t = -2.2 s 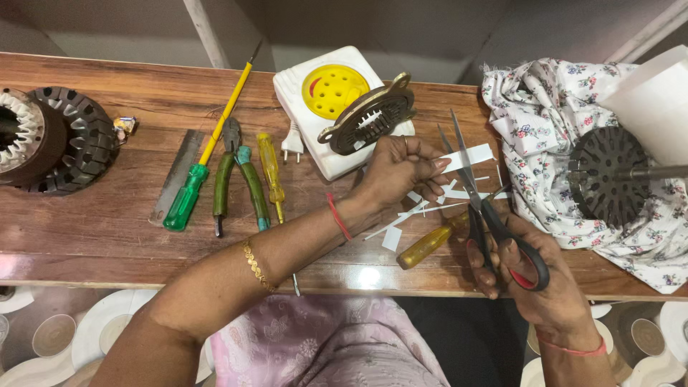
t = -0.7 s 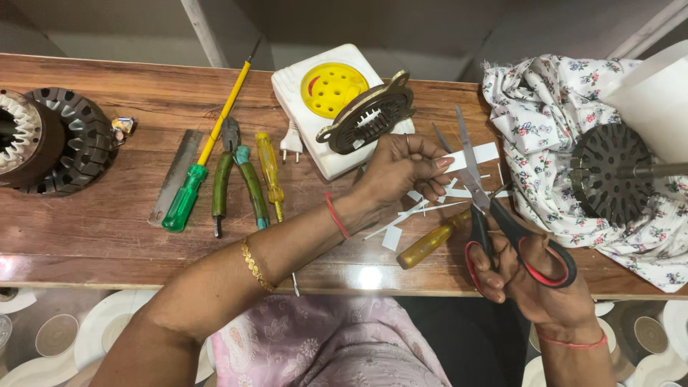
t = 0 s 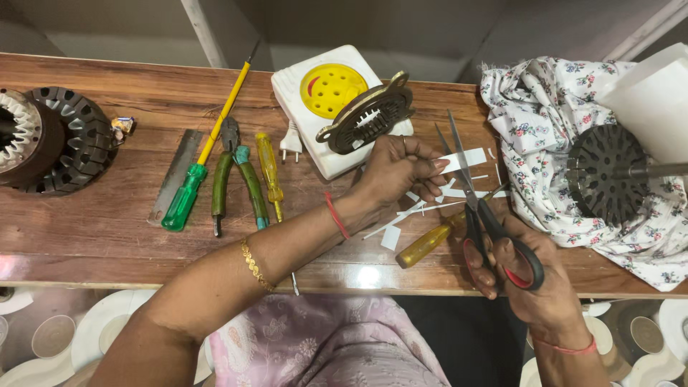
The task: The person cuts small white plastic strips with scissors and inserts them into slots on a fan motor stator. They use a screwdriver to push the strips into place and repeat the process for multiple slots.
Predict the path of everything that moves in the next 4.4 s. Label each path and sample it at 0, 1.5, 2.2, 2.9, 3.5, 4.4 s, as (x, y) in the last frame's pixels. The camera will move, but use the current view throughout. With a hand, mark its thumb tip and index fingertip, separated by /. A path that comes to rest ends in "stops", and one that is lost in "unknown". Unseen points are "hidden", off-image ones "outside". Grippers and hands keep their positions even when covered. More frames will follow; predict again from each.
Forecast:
scissors with black and red handles: (475, 204) (498, 173) (503, 184) stops
white plastic strip: (460, 160) hidden hidden (438, 148) (437, 144) (439, 141)
left hand: (442, 163)/(441, 165) (406, 170)/(401, 170) (399, 168)/(399, 163) (434, 141)/(423, 145) (436, 151)/(433, 136) (432, 147)/(435, 145)
right hand: (508, 243)/(477, 230) (482, 180)/(494, 158) (444, 183)/(457, 162) (453, 147)/(450, 138) (450, 144)/(450, 135) (451, 144)/(453, 130)

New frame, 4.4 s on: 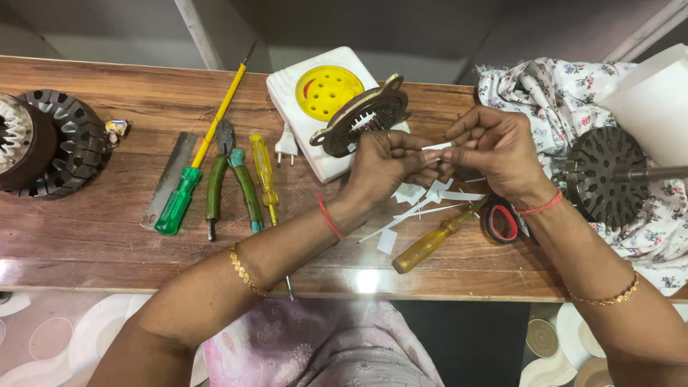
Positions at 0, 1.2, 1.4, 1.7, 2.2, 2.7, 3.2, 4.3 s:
scissors with black and red handles: (498, 201) (498, 201) (498, 201) (498, 201) (510, 194) (505, 216) (479, 216) (476, 212)
white plastic strip: (436, 147) (436, 148) (435, 152) (434, 157) (435, 159) (438, 158) (443, 161) (446, 163)
right hand: (448, 151)/(450, 137) (449, 155)/(450, 139) (445, 161)/(445, 140) (496, 187)/(519, 162) (513, 237)/(523, 197) (516, 270)/(527, 224) (500, 262)/(483, 235) (501, 257)/(476, 237)

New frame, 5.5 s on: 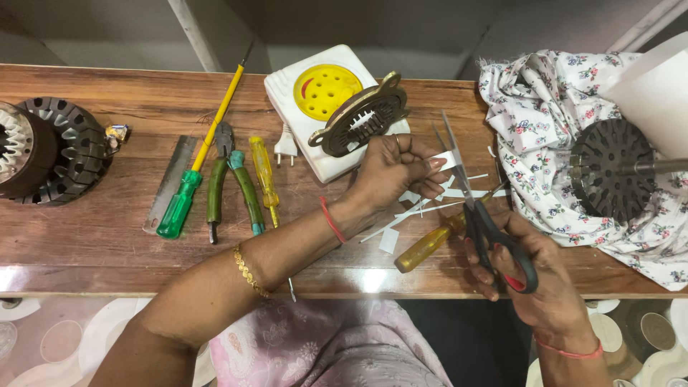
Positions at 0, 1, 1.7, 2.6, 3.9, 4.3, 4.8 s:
scissors with black and red handles: (473, 207) (471, 208) (465, 212) (507, 165) (506, 158) stops
left hand: (436, 158)/(437, 159) (437, 160)/(436, 161) (432, 171)/(434, 167) (384, 162)/(387, 162) (382, 182)/(381, 183) (392, 175)/(391, 170) (368, 165)/(378, 161)
right hand: (502, 251)/(477, 237) (495, 245)/(476, 234) (479, 248)/(476, 243) (514, 191)/(527, 171) (458, 162)/(437, 160) (461, 164)/(435, 161) (469, 159)/(449, 159)

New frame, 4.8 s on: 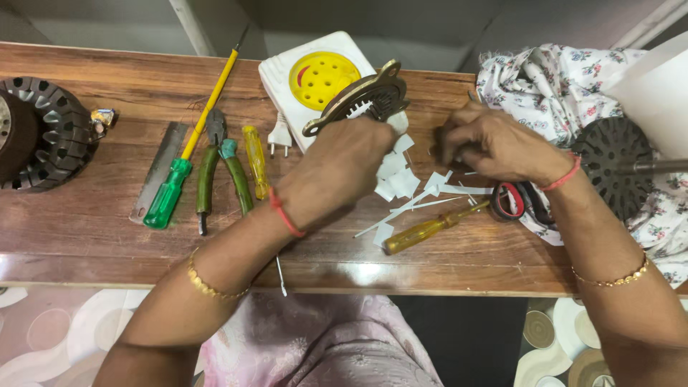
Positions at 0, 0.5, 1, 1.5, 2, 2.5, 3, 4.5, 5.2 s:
pile of cut white plastic pieces: (396, 177) (386, 179) (388, 175) (392, 178) (401, 182) (404, 179) (404, 173) (414, 188) (414, 188)
left hand: (364, 159)/(375, 156) (360, 236)/(359, 189) (370, 240)/(355, 216) (368, 215)/(365, 182) (393, 221)/(383, 186) (371, 229)/(361, 183) (382, 236)/(388, 188) (389, 220)/(385, 176) (404, 217)/(414, 181)
right hand: (468, 155)/(448, 155) (414, 177)/(386, 160) (422, 165)/(393, 146) (418, 168)/(389, 148) (418, 171)/(389, 151) (430, 166)/(415, 143) (423, 175)/(414, 150) (450, 191)/(455, 179) (484, 177)/(481, 163)

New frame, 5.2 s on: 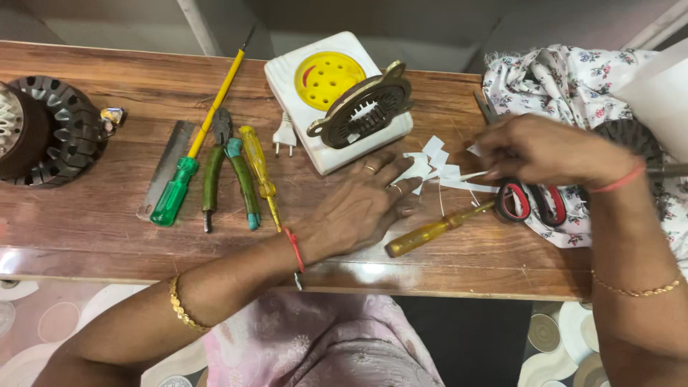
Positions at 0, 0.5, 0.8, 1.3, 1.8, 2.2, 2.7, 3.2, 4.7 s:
small white plastic piece: (433, 146) (433, 146) (439, 151) (434, 154) (429, 154) (431, 149) (436, 156) (436, 157) (431, 161)
left hand: (408, 214)/(418, 179) (412, 216)/(425, 169) (397, 196)/(413, 163) (426, 154)/(424, 146) (425, 157)/(423, 161) (424, 150)/(423, 155) (430, 158)/(428, 159) (431, 161)/(431, 163) (433, 165)/(424, 167)
right hand: (489, 176)/(485, 162) (463, 140)/(464, 129) (446, 164)/(451, 146) (438, 163)/(443, 154) (438, 158)/(436, 152) (437, 157)/(436, 151) (442, 161)/(437, 160) (440, 163)/(440, 162) (442, 165)/(439, 168)

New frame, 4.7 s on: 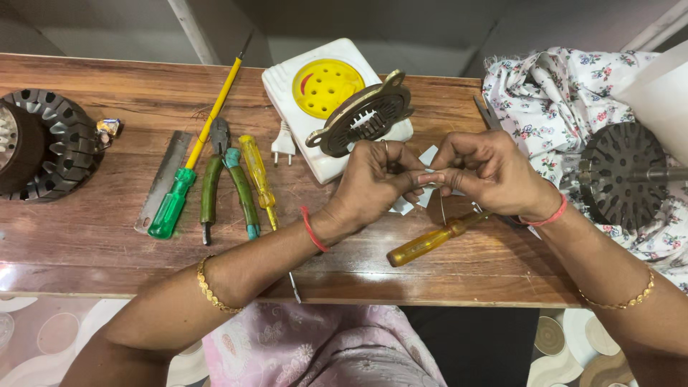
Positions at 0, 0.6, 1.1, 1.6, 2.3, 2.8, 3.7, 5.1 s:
right hand: (440, 176)/(437, 179) (446, 168)/(446, 170) (440, 175)/(442, 177) (437, 177)/(438, 179) (443, 192)/(435, 184) (435, 178)/(437, 174) (429, 183)/(431, 180) (480, 127)/(501, 118)

